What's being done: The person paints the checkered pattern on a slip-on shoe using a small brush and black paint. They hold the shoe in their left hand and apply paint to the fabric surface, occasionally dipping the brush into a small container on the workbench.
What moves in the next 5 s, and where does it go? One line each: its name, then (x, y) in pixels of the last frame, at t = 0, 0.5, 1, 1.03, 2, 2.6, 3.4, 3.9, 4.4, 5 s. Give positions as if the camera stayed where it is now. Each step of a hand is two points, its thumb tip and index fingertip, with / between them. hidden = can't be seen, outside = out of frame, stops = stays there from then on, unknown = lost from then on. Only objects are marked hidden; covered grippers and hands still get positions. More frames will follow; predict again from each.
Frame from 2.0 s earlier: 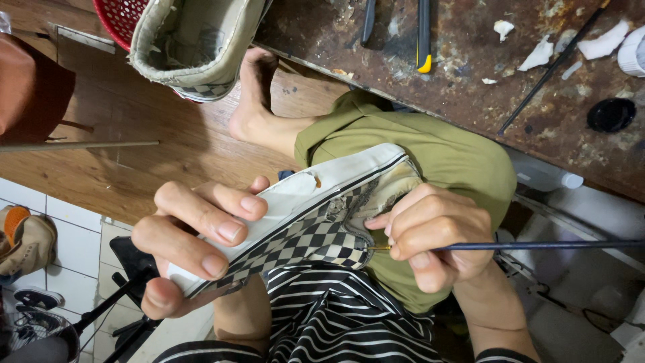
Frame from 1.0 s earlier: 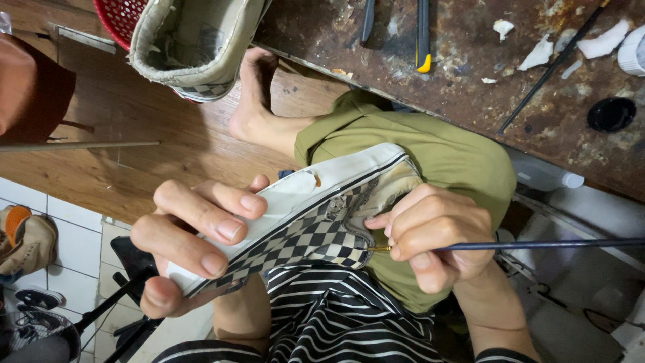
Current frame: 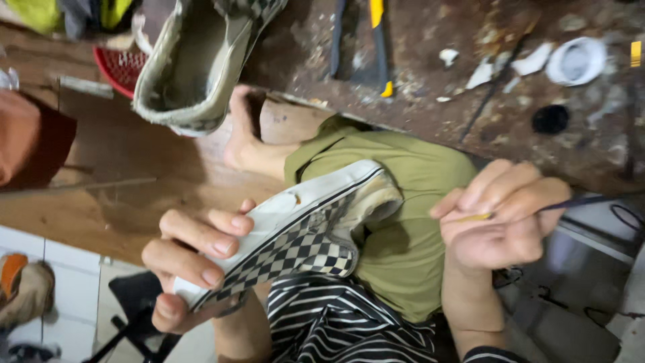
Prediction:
checkered slip-on shoe: (292, 235) (310, 257) (309, 250) (309, 250) (307, 235) stops
blue-handled paintbrush: (554, 207) outside outside outside (488, 227) (479, 232) stops
left hand: (166, 296)/(212, 281) (187, 331)/(225, 305) (209, 309)/(222, 298) (207, 310)/(222, 298) (184, 321)/(225, 306) stops
right hand: (527, 208)/(509, 210) outside (630, 139)/(606, 135) (630, 139)/(607, 136) (406, 248)/(394, 253) (392, 247)/(384, 254) stops

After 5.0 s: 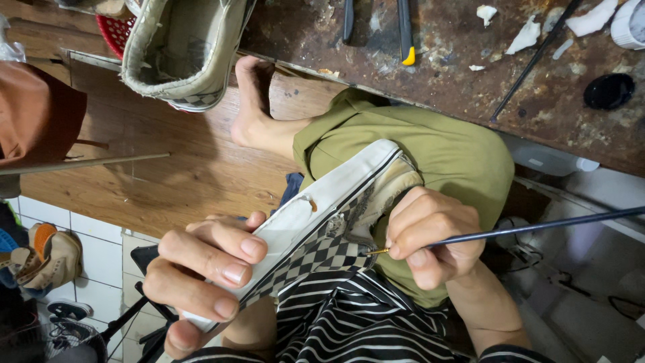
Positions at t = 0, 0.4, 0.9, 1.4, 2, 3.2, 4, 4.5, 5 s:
checkered slip-on shoe: (315, 229) (315, 229) (314, 228) (314, 229) (313, 228) (310, 245) (265, 308) (251, 328) (280, 292)
blue-handled paintbrush: (510, 231) (510, 232) (509, 231) (509, 231) (510, 229) (642, 263) (545, 97) (508, 34) (508, 34)
black-handled paintbrush: (534, 58) (534, 58) (534, 58) (534, 58) (534, 58) (534, 58) (534, 58) (536, 57) outside
left hand: (178, 324)/(224, 310) (177, 325)/(225, 311) (176, 326)/(225, 313) (176, 325)/(226, 312) (176, 326)/(225, 312) (174, 339)/(227, 313) outside/(226, 332) outside/(224, 340) outside/(235, 314)
right hand: (406, 245)/(395, 252) (404, 246)/(394, 253) (405, 246)/(394, 253) (403, 245)/(393, 252) (405, 241)/(394, 249) (539, 223)/(525, 223) (605, 17)/outside (573, 41)/(560, 53) outside

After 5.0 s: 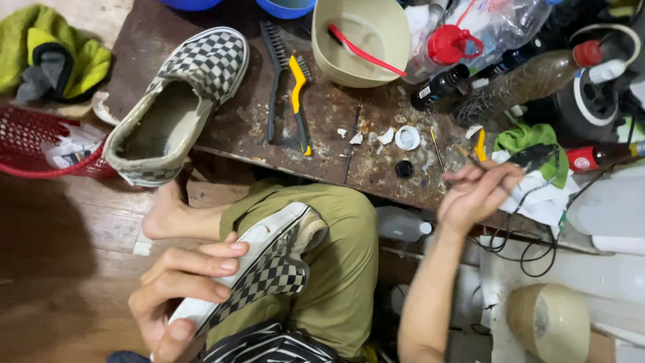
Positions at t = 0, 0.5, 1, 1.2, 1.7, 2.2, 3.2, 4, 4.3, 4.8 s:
checkered slip-on shoe: (260, 262) (269, 261) (269, 258) (267, 257) (266, 249) (263, 245) stops
black-handled paintbrush: (504, 190) (466, 175) (462, 170) (460, 170) (445, 201) (373, 238) stops
left hand: (185, 322)/(223, 294) (199, 321)/(214, 307) (201, 313)/(209, 306) (201, 314)/(210, 305) (185, 311)/(217, 295) (180, 302)/(209, 293) stops
right hand: (493, 165)/(492, 167) (446, 173)/(432, 173) (439, 168)/(426, 169) (438, 167)/(425, 168) (439, 202)/(425, 200) (337, 247)/(329, 257) stops

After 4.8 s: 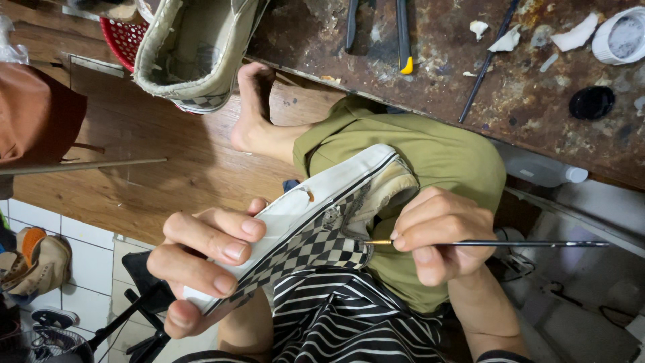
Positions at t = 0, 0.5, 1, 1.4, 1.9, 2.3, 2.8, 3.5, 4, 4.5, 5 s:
checkered slip-on shoe: (307, 223) (307, 224) (307, 224) (308, 224) (308, 224) (308, 224) (308, 224) (308, 224) (308, 224) (309, 226) (319, 229)
black-handled paintbrush: (485, 243) (484, 247) (487, 246) (486, 247) (489, 245) (490, 245) (489, 246) (488, 248) (486, 247) (531, 243) outside
left hand: (179, 304)/(225, 289) (179, 305)/(223, 289) (182, 304)/(224, 290) (181, 304)/(224, 289) (178, 305)/(225, 289) (178, 305)/(224, 290) (179, 305)/(224, 290) (179, 304)/(224, 291) (179, 304)/(225, 290) (181, 309)/(225, 292) (211, 289)/(218, 292)
right hand: (415, 240)/(399, 246) (413, 243)/(399, 252) (415, 243)/(401, 253) (414, 244)/(401, 254) (418, 243)/(403, 252) (416, 243)/(403, 252) (417, 243)/(403, 250) (416, 244)/(403, 251) (416, 244)/(402, 252) (479, 247)/(463, 252) outside

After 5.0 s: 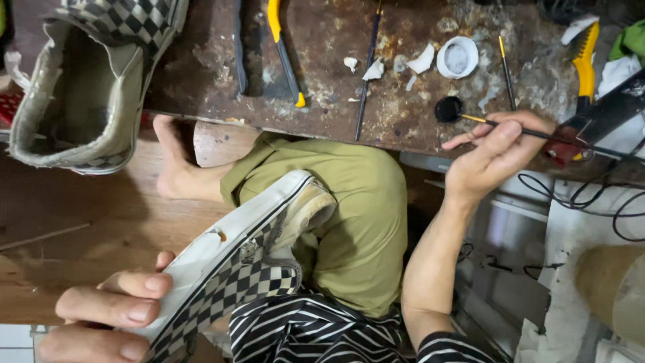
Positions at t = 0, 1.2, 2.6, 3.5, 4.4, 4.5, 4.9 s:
black-handled paintbrush: (549, 137) (400, 232) (388, 251) stops
left hand: (116, 355)/(128, 356) outside/(130, 348) outside/(138, 354) stops
right hand: (515, 127)/(506, 121) (353, 255)/(340, 252) (327, 262)/(318, 263) (325, 264)/(316, 264) (325, 262)/(316, 263) (325, 264)/(317, 265) (327, 259)/(321, 263)

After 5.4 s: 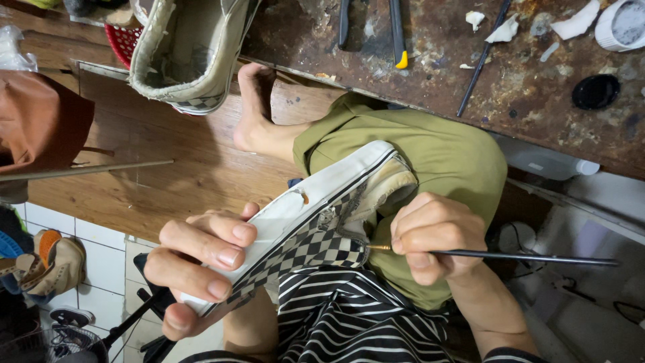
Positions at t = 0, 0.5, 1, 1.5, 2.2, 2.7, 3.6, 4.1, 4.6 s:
checkered slip-on shoe: (304, 225) (305, 225) (305, 225) (305, 225) (305, 225) (306, 225) (301, 260) (311, 288) (366, 278)
black-handled paintbrush: (491, 255) (493, 254) (491, 254) (491, 255) (489, 257) (492, 254) (586, 242) (543, 259) (527, 330)
left hand: (177, 307)/(220, 291) (177, 308)/(221, 291) (177, 308)/(219, 293) (175, 309)/(220, 294) (177, 308)/(221, 295) (175, 307)/(220, 292) (203, 352)/(235, 281) outside/(236, 251) outside/(302, 292)
right hand: (412, 247)/(401, 247) (412, 248)/(401, 249) (413, 246)/(401, 249) (411, 241)/(400, 246) (411, 249)/(397, 248) (408, 243)/(400, 248) (524, 239)/(500, 224) (539, 260)/(512, 241) (428, 358)/(454, 352)

